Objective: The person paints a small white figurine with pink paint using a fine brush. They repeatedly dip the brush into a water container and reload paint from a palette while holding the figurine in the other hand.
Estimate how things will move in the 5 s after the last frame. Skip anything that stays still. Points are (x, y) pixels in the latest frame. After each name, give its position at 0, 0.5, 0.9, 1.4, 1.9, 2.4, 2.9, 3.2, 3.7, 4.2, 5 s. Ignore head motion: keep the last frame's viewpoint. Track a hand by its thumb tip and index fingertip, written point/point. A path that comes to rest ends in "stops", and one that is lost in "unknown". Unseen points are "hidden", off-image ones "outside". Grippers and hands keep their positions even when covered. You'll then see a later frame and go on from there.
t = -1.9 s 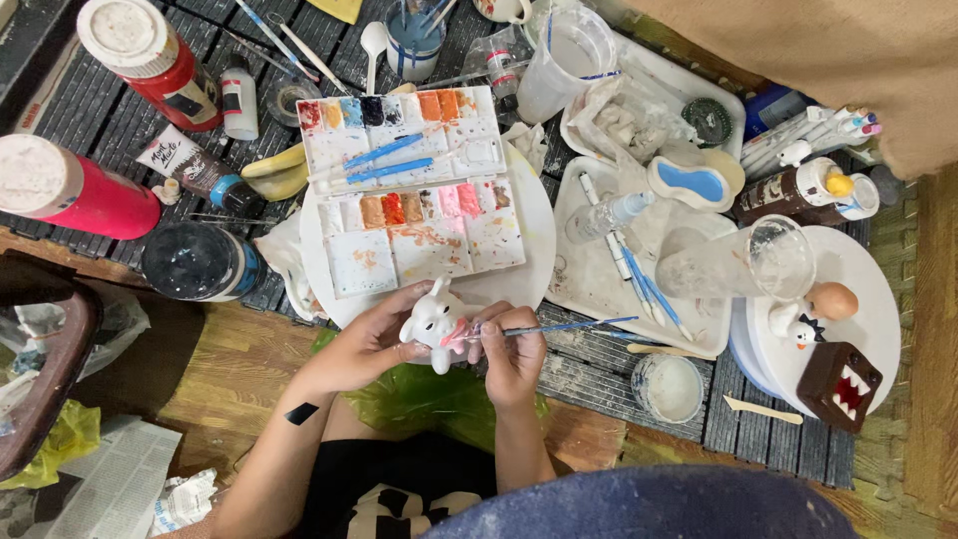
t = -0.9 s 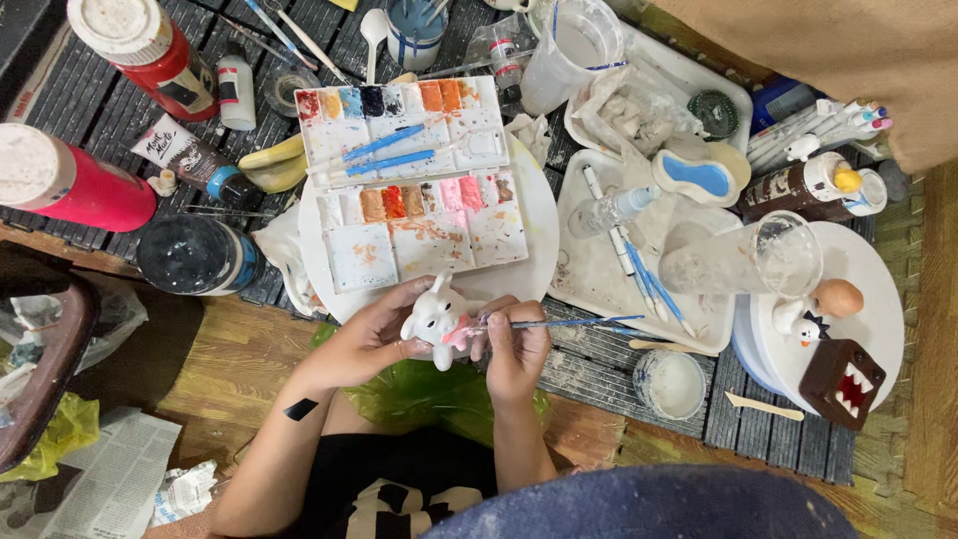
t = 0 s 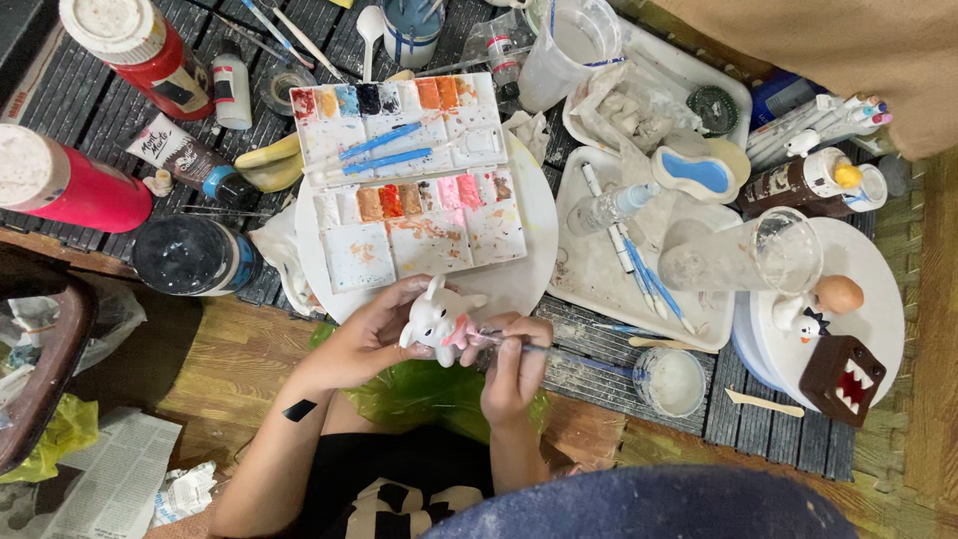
fine blue-handled paintbrush: (554, 353) (554, 387) (539, 253) (505, 194) (528, 214) (541, 225) (555, 331) (559, 327) stops
right hand: (510, 340)/(507, 333) (493, 350)/(510, 342) (528, 257)/(537, 253) (468, 194)/(472, 192) (486, 211)/(490, 203) (497, 216)/(499, 208) (516, 326)/(510, 329) (510, 327)/(505, 326) (509, 326)/(500, 326) (511, 324)/(503, 324) (514, 320)/(506, 319)

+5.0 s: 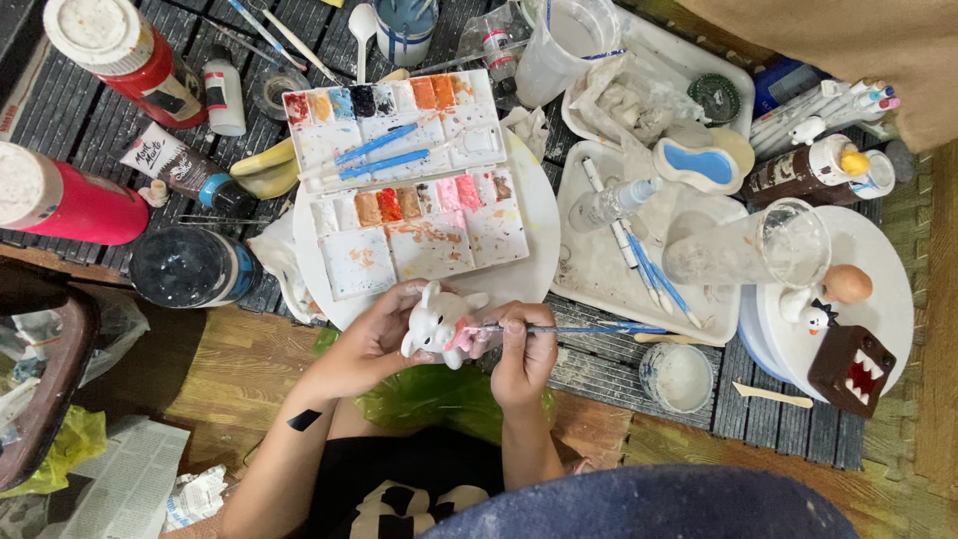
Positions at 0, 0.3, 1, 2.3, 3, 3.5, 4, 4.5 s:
fine blue-handled paintbrush: (566, 329) (563, 352) (553, 397) (551, 391) (546, 396) (543, 399) (544, 397) (552, 390)
right hand: (514, 321)/(506, 320) (528, 340)/(518, 330) (499, 358)/(505, 344) (498, 357)/(502, 342) (495, 358)/(503, 342) (496, 359)/(505, 343) (490, 366)/(494, 354) (501, 354)/(507, 341)

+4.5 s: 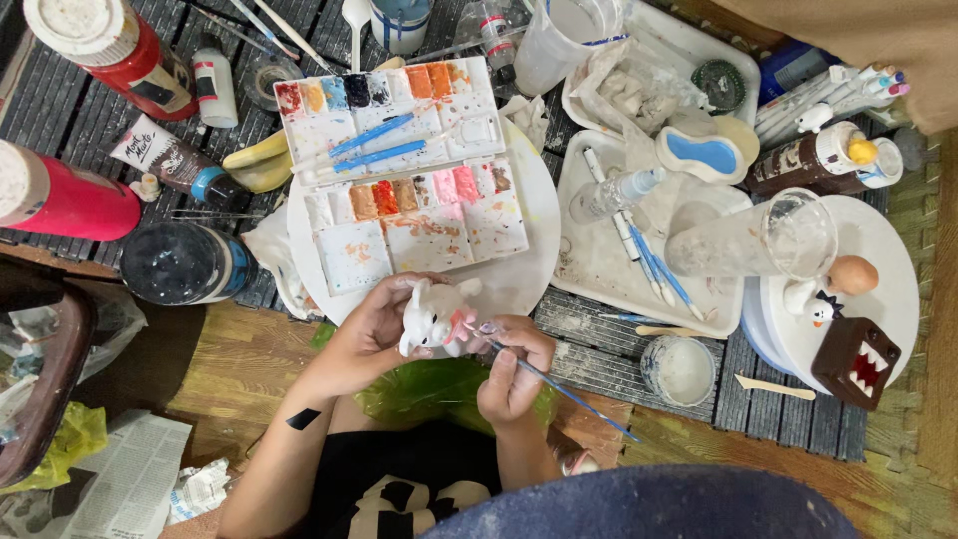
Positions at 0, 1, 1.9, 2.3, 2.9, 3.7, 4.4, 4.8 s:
white and pink cow figurine: (439, 316) (437, 317) (438, 317) (438, 318) (436, 317) (411, 289) (418, 296) (419, 297)
fine blue-handled paintbrush: (554, 385) (555, 389) (553, 391) (552, 391) (552, 390) (546, 325) (525, 328) (533, 346)
left hand: (426, 352)/(432, 284) (427, 350)/(432, 281) (426, 352)/(430, 281) (428, 352)/(434, 282) (425, 350)/(431, 283) (378, 292)/(405, 278) (393, 301)/(414, 267) (391, 301)/(413, 266)
right hand: (502, 349)/(507, 335) (503, 360)/(508, 344) (499, 359)/(503, 343) (499, 355)/(503, 340) (506, 364)/(511, 347) (493, 313)/(494, 312) (454, 314)/(463, 314) (457, 322)/(468, 320)

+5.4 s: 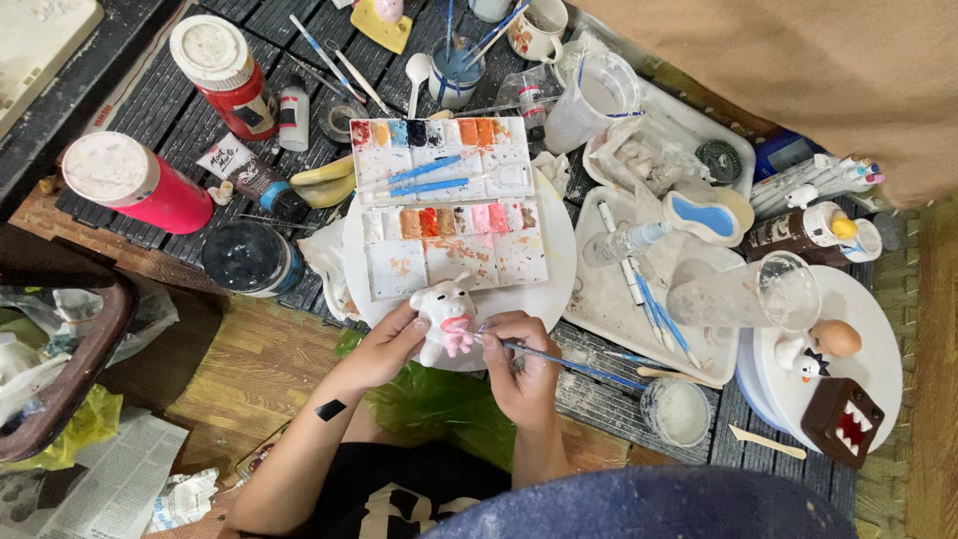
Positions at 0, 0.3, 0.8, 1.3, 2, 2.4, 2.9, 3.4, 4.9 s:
fine blue-handled paintbrush: (560, 361) (565, 356) (549, 370) (552, 370) (564, 356) (558, 360) (555, 360) (556, 360) (543, 409)
left hand: (425, 320)/(446, 293) (424, 319)/(446, 293) (427, 321)/(445, 290) (428, 321)/(446, 291) (428, 322)/(447, 290) (430, 325)/(447, 288) (430, 323)/(448, 288) (429, 324)/(448, 288) (448, 348)/(436, 286)
right hand: (488, 335)/(498, 334) (502, 330)/(510, 331) (478, 338)/(489, 337) (482, 338)/(492, 337) (503, 333)/(510, 332) (489, 338)/(497, 334) (484, 338)/(493, 330) (485, 336)/(496, 329) (496, 364)/(516, 365)

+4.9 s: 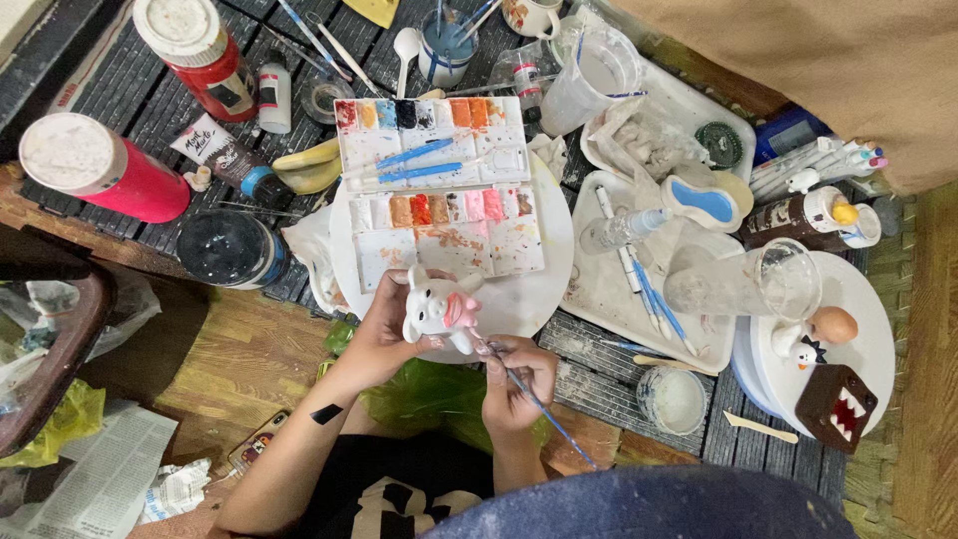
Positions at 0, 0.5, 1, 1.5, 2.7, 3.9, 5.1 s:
fine blue-handled paintbrush: (537, 403) (550, 379) (549, 382) (553, 381) (566, 363) (571, 358) (528, 381)
left hand: (440, 341)/(427, 276) (446, 346)/(430, 284) (447, 346)/(433, 285) (449, 345)/(435, 285) (438, 335)/(445, 282) (435, 333)/(444, 282) (440, 361)/(443, 286)
right hand: (490, 357)/(510, 358) (492, 349)/(502, 343) (488, 352)/(500, 344) (494, 349)/(504, 342) (497, 344)/(510, 336) (509, 340)/(528, 329) (501, 338)/(510, 319)

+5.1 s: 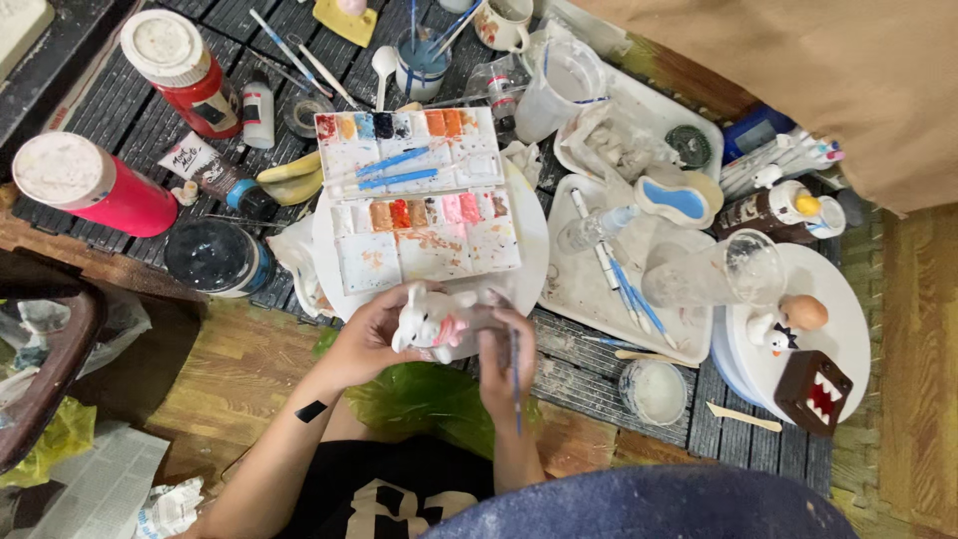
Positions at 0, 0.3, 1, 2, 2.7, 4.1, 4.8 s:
fine blue-handled paintbrush: (515, 374) (513, 385) (507, 385) (495, 388) (500, 384) (580, 216) (455, 22)
left hand: (428, 357)/(429, 286) (421, 350)/(425, 286) (407, 321)/(428, 290) (429, 344)/(444, 293) (410, 320)/(430, 286) (407, 315)/(427, 295) (398, 314)/(420, 298)
right hand: (488, 334)/(495, 315) (477, 340)/(497, 327) (468, 349)/(490, 339) (485, 349)/(489, 334) (478, 348)/(486, 342) (554, 182)/(544, 175) (420, 50)/(441, 53)

